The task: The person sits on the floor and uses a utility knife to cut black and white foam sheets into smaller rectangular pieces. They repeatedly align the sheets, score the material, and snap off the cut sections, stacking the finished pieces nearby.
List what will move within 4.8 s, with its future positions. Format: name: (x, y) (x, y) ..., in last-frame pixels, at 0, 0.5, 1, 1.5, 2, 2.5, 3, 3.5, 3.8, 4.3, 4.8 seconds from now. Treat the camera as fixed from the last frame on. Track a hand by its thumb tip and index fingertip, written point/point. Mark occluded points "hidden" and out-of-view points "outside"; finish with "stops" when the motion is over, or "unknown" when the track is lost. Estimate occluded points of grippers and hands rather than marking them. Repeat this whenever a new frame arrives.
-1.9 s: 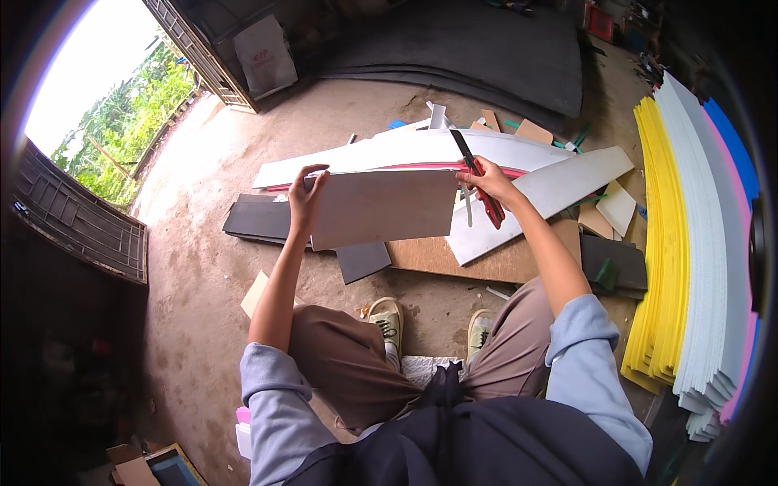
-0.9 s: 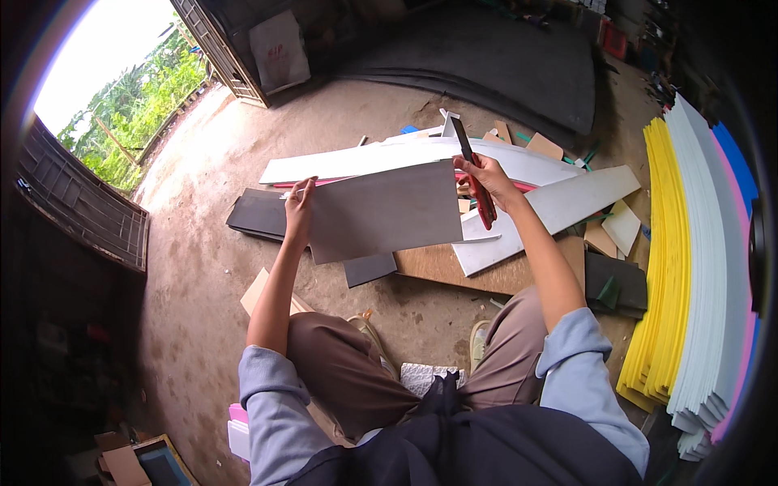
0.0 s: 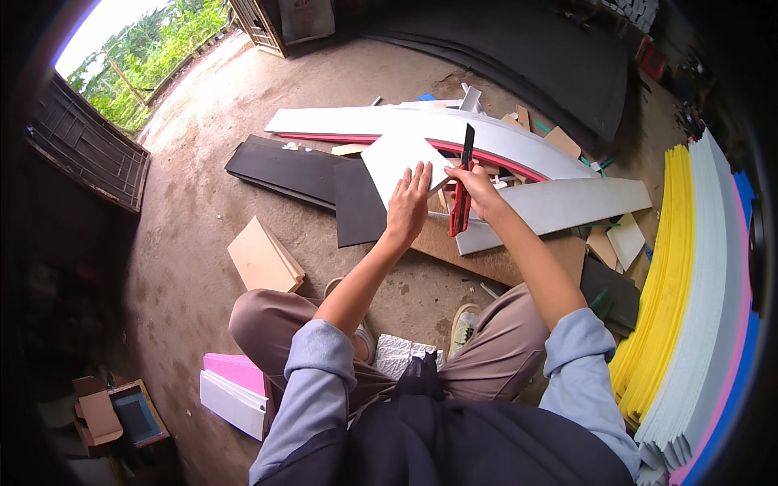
red utility knife: (462, 185) (454, 204) (460, 210) (465, 210) (464, 211) (462, 218) (467, 218) (466, 220) (465, 217) (462, 216) (461, 196)
white foam rectangle: (401, 164) (398, 184) (403, 198) (404, 195) (403, 195) (406, 196) (407, 196) (409, 196) (408, 196) (405, 196) (402, 189)
left hand: (418, 191)/(426, 163) (432, 204)/(432, 177) (427, 208)/(421, 184) (429, 204)/(424, 184) (427, 207)/(421, 187) (431, 211)/(427, 190) (429, 211)/(425, 193) (432, 212)/(431, 193) (431, 211)/(428, 195) (428, 211)/(424, 193) (415, 199)/(409, 185)
right hand: (445, 170)/(451, 171) (439, 185)/(443, 194) (459, 215)/(463, 207) (462, 210)/(464, 205) (463, 212)/(461, 201) (462, 216)/(461, 211) (465, 215)/(465, 212) (464, 216)/(464, 213) (460, 213)/(461, 211) (459, 213)/(459, 209) (455, 197)/(463, 197)

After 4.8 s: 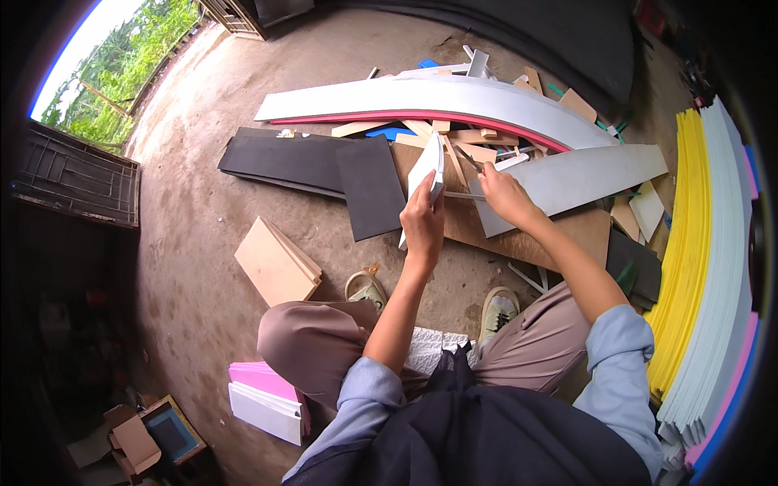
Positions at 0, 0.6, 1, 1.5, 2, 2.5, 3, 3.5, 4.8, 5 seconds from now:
red utility knife: (490, 177) (479, 166) (447, 181) (447, 182) (447, 182) (447, 182) (447, 182) (447, 182) (451, 168) (517, 158)
white foam rectangle: (424, 176) (334, 138) (336, 170) (324, 183) (274, 156) (266, 249) (274, 269) (272, 262) stops
left hand: (440, 187)/(433, 171) (315, 153)/(313, 137) (339, 210)/(344, 192) (358, 209)/(346, 202) (281, 233)/(250, 228) (278, 298)/(266, 290) (288, 298)/(274, 298) (290, 288)/(266, 291) (424, 213)/(421, 204) (463, 210)/(455, 193)
right hand: (482, 177)/(490, 176) (467, 169)/(474, 158) (437, 179)/(441, 159) (359, 181)/(351, 196) (347, 175)/(337, 173) (310, 251)/(311, 249) (310, 275)/(312, 248) (308, 267)/(310, 243) (463, 188)/(472, 173) (518, 177)/(532, 167)

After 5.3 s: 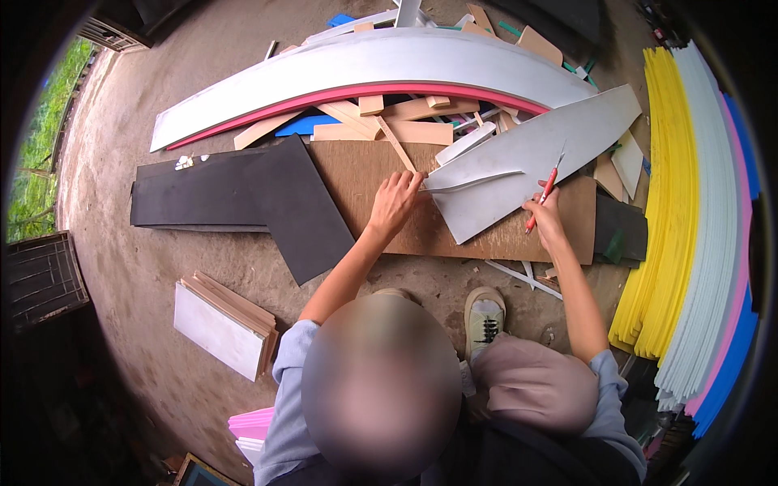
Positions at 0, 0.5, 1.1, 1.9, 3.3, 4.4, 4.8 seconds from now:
red utility knife: (546, 192) (548, 200) (541, 203) (573, 196) (512, 165) (509, 173) (509, 173)
long white foam sheet: (537, 156) (537, 156) (540, 158) (524, 168) (493, 170) stops
black foam rectangle: (300, 209) (300, 209) (300, 209) (300, 209) (387, 212) (398, 218) (395, 202)
thin white foam strip: (474, 182) (458, 191) (374, 82) (361, 87) stops
left hand: (424, 196)/(422, 180) (419, 203)/(409, 189) (399, 166)/(383, 151) (382, 198)/(373, 187) (335, 238)/(302, 212) (341, 243)/(319, 223) (342, 237)/(319, 217)
right hand: (526, 203)/(541, 184) (523, 202)/(539, 191) (526, 203)/(527, 197) (555, 192)/(556, 186) (512, 176)/(523, 157) (471, 148)/(479, 137) (458, 186)/(463, 156)

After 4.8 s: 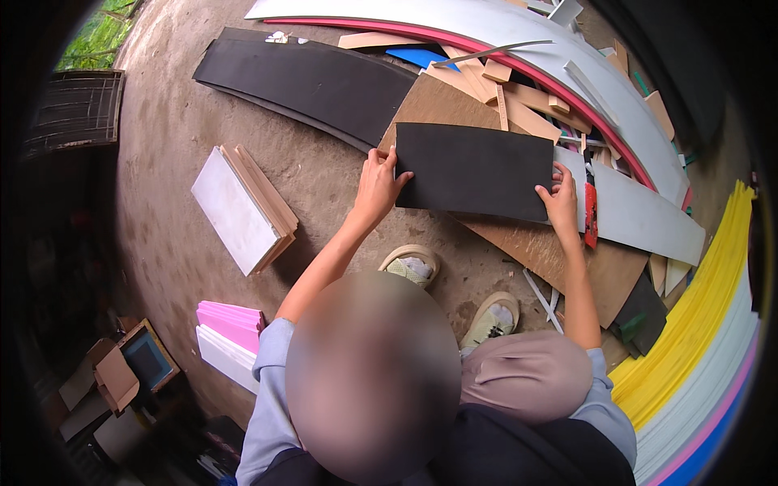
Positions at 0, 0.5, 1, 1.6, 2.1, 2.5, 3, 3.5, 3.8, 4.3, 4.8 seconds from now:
black foam rectangle: (474, 170) (473, 168) (474, 171) (473, 169) (476, 167) (472, 167) (472, 167) (472, 165) (469, 163) (424, 148) (429, 147)
left hand: (407, 175)/(395, 146) (404, 173)/(401, 141) (402, 173)/(399, 143) (402, 174)/(394, 142) (406, 200)/(405, 157) (404, 200)/(404, 158) (407, 200)/(406, 158) (397, 155)/(397, 150) (387, 148)/(386, 146) (466, 163)/(471, 126) (468, 208)/(495, 161)
right hand: (537, 188)/(555, 165) (540, 193)/(557, 171) (537, 195)/(555, 174) (534, 183)/(547, 168) (533, 183)/(544, 166) (531, 184)/(543, 166) (531, 181)/(542, 165) (537, 182)/(548, 168) (531, 184)/(542, 169) (495, 176)/(513, 160) (518, 180)/(532, 169)

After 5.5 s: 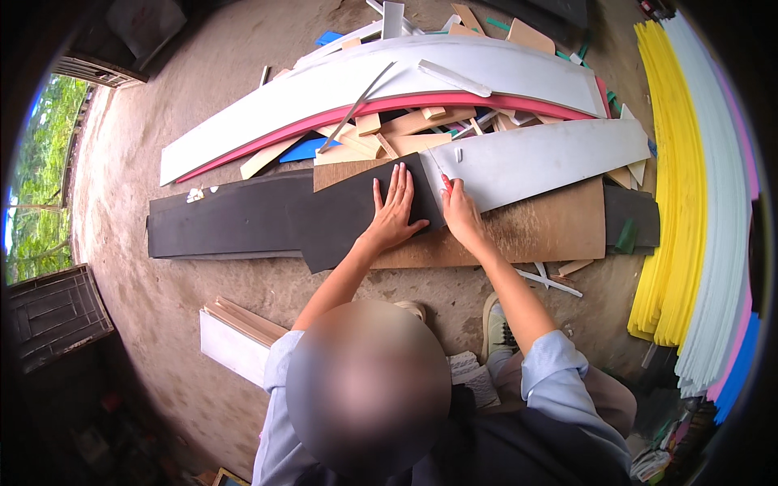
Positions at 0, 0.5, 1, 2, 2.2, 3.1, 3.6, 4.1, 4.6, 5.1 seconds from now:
red utility knife: (449, 188) (435, 187) (456, 251) (435, 181) (434, 184) (487, 214) (442, 175) (469, 173) (497, 197) (490, 222)
long white foam sheet: (492, 169) (492, 169) (492, 169) (492, 169) (492, 169) (492, 169) (492, 169) (477, 188) (500, 180) (502, 182)
black foam rectangle: (368, 210) (370, 210) (370, 210) (368, 211) (368, 211) (368, 212) (254, 193) (245, 198) stops
right hand: (445, 188)/(455, 183) (430, 185)/(438, 177) (452, 251)/(459, 241) (432, 182)/(441, 179) (429, 182)/(437, 178) (476, 208)/(482, 210) (435, 171)/(443, 166) (461, 171)/(470, 164) (488, 197)/(494, 200) (485, 230)/(495, 230)

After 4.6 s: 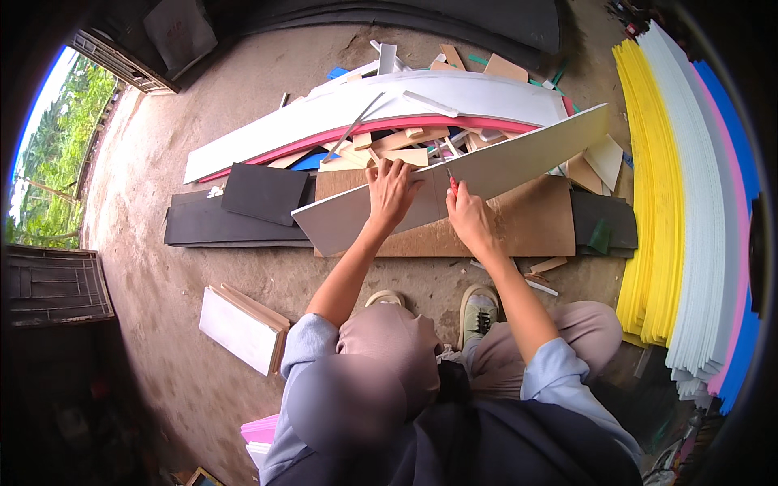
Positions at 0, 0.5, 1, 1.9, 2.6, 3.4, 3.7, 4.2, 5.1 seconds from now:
red utility knife: (456, 192) (451, 213) (450, 208) (447, 217) (442, 230) (521, 164) (482, 157) (406, 145) (400, 189)
long white foam sheet: (462, 182) (465, 185) (467, 187) (467, 187) (467, 182) (539, 142) (527, 142) stops
white foam rectangle: hidden hidden hidden hidden hidden (370, 134) (368, 131) (344, 170) (353, 215)
right hand: (447, 191)/(454, 195) (446, 218)/(456, 220) (446, 212)/(457, 217) (438, 212)/(444, 215) (438, 228)/(444, 228) (506, 150)/(509, 160) (475, 135)/(468, 140) (388, 153)/(394, 145) (406, 199)/(408, 183)

